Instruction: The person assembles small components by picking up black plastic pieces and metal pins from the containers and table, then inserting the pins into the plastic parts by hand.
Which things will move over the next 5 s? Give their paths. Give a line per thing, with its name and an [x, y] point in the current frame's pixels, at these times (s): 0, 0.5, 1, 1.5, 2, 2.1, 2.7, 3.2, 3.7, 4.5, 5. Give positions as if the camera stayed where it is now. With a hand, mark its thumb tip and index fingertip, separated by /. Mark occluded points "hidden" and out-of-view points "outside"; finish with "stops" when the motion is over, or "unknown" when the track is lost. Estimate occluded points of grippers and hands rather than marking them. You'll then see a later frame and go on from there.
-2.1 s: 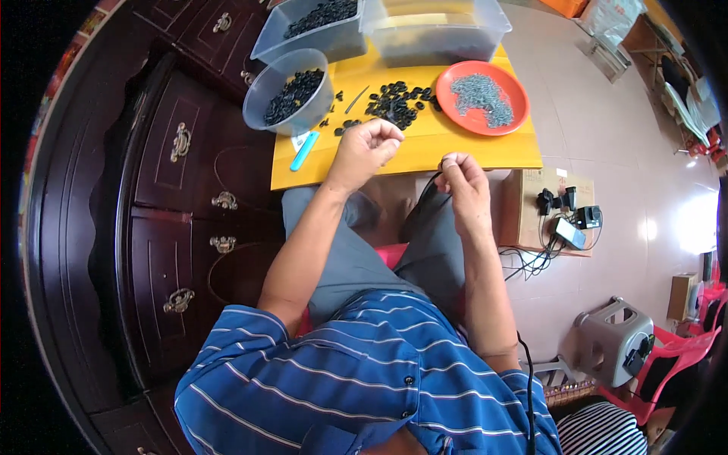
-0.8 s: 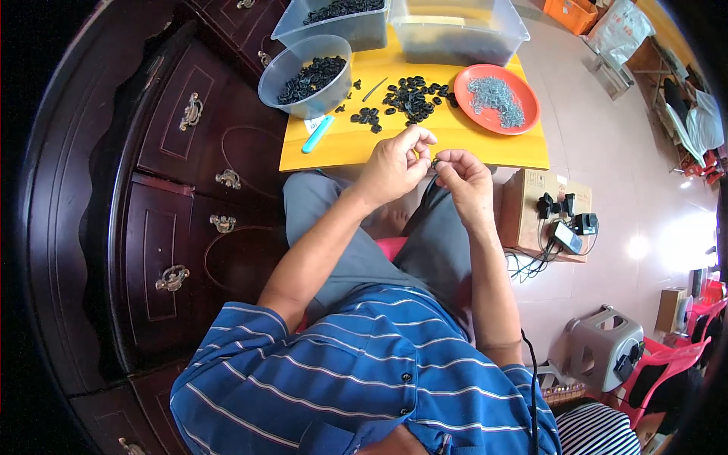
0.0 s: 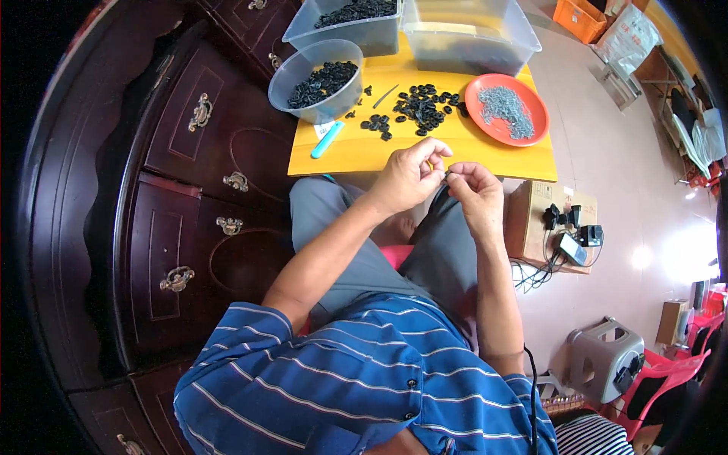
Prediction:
black oval plastic piece: [448, 174] [457, 171] [457, 172] [460, 172] [459, 172] [459, 173] [458, 173] [460, 171] [481, 164] [460, 171] [456, 170]
black plastic cap piece: [400, 118] [401, 118] [421, 131] [450, 170] stops
left hand: [441, 171]/[446, 157] [401, 124]/[402, 118] [420, 135]/[421, 135] [449, 176]/[455, 168] [447, 176]/[449, 160] [446, 176]/[449, 160] [445, 176]/[450, 160] [445, 173]/[449, 159] [480, 213]/[481, 203] [446, 173]/[447, 159] [448, 177]/[450, 161]
right hand: [452, 176]/[452, 170] [463, 172]/[462, 165] [464, 173]/[464, 167] [468, 171]/[467, 166] [465, 172]/[465, 166] [464, 172]/[464, 166] [463, 171]/[462, 166] [467, 170]/[467, 165] [486, 168]/[488, 161] [467, 170]/[465, 163] [461, 173]/[460, 165]

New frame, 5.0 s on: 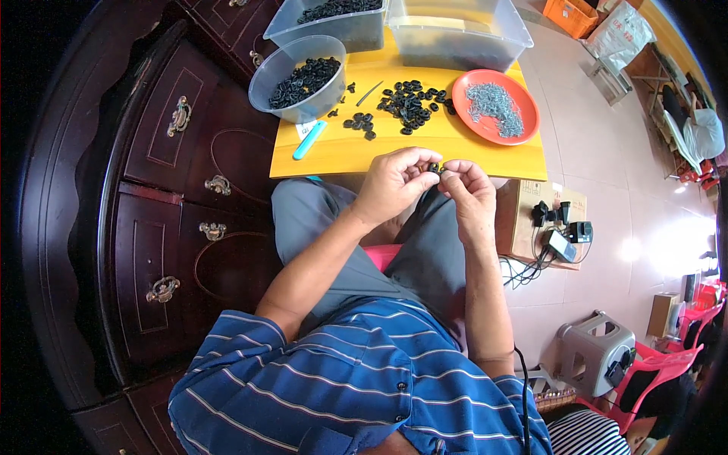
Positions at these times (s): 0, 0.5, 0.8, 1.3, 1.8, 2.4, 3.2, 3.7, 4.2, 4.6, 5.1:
black oval plastic piece: [442, 171] [436, 174] [444, 172] [445, 172] [442, 171] hidden hidden hidden hidden [360, 136] [360, 136]
black plastic cap piece: [433, 167] [434, 173] [443, 171] [443, 171] [440, 170] hidden hidden hidden hidden [360, 136] [360, 136]
black oval plastic piece: hidden hidden hidden hidden hidden hidden hidden hidden hidden [448, 160] [461, 168]
left hand: [434, 179]/[437, 162] [438, 185]/[445, 167] [446, 183]/[446, 158] [446, 181]/[448, 166] [444, 179]/[445, 166] [361, 142]/[360, 127] [406, 130]/[405, 128] [405, 127]/[401, 126] [407, 135]/[406, 133] [443, 160]/[441, 160] [474, 133]/[471, 128]
right hand: [447, 174]/[447, 166] [444, 174]/[435, 171] [452, 169]/[444, 167] [456, 169]/[450, 170] [453, 169]/[446, 172] [429, 184]/[427, 184] [434, 183]/[431, 184] [434, 180]/[431, 181] [437, 180]/[433, 179] [454, 165]/[449, 161] [471, 165]/[464, 169]

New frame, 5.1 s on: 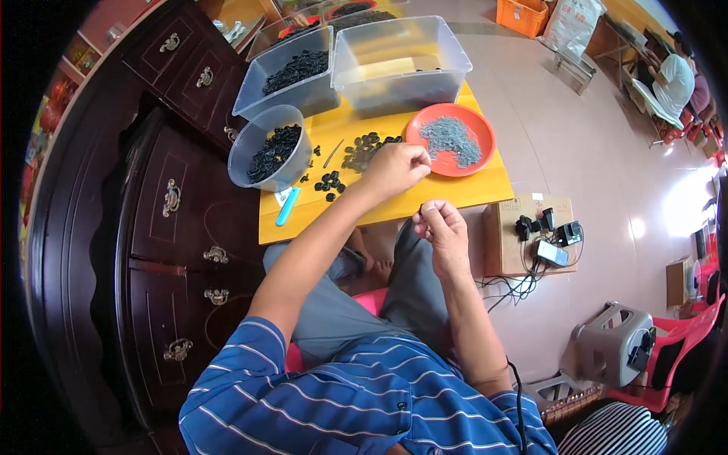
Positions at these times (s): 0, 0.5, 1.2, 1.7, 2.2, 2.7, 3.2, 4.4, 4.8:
small metal pin: hidden hidden hidden [444, 151] [434, 177] [414, 208] [409, 212] stops
left hand: [431, 171]/[427, 167] [444, 158]/[441, 157] [443, 146]/[442, 143] [437, 152]/[441, 148] [428, 178]/[434, 163] [411, 207]/[424, 187] [406, 211]/[407, 194] [399, 209]/[398, 210] [398, 211]/[399, 211]
right hand: [429, 204]/[424, 209] [426, 204]/[421, 209] [427, 203]/[420, 209] [430, 203]/[424, 208] [439, 201]/[434, 197] [423, 206]/[415, 209] [416, 209]/[412, 214] [418, 209]/[416, 200] [415, 212]/[415, 206]

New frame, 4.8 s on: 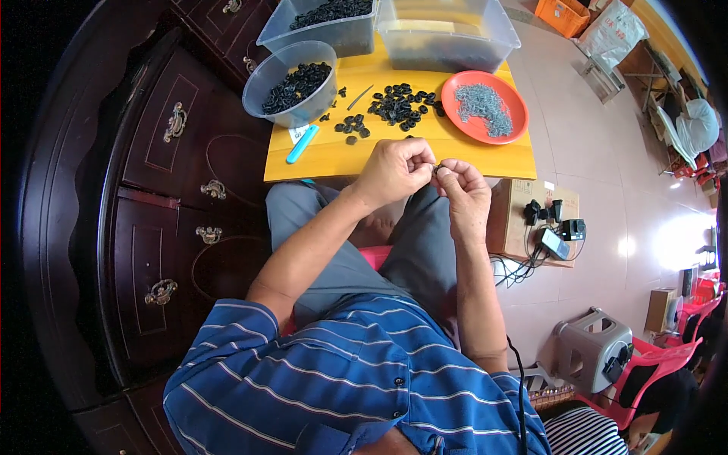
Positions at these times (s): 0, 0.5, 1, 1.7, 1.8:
black oval plastic piece: [438, 169] [436, 172] [447, 168] [455, 165] [454, 165]
left hand: [427, 165]/[428, 165] [427, 169]/[427, 169] [410, 153]/[415, 145] [456, 123]/[459, 119] [459, 123]/[461, 119]
right hand: [443, 171]/[443, 164] [440, 173]/[441, 168] [452, 168]/[451, 164] [459, 166]/[460, 163] [459, 166]/[460, 163]

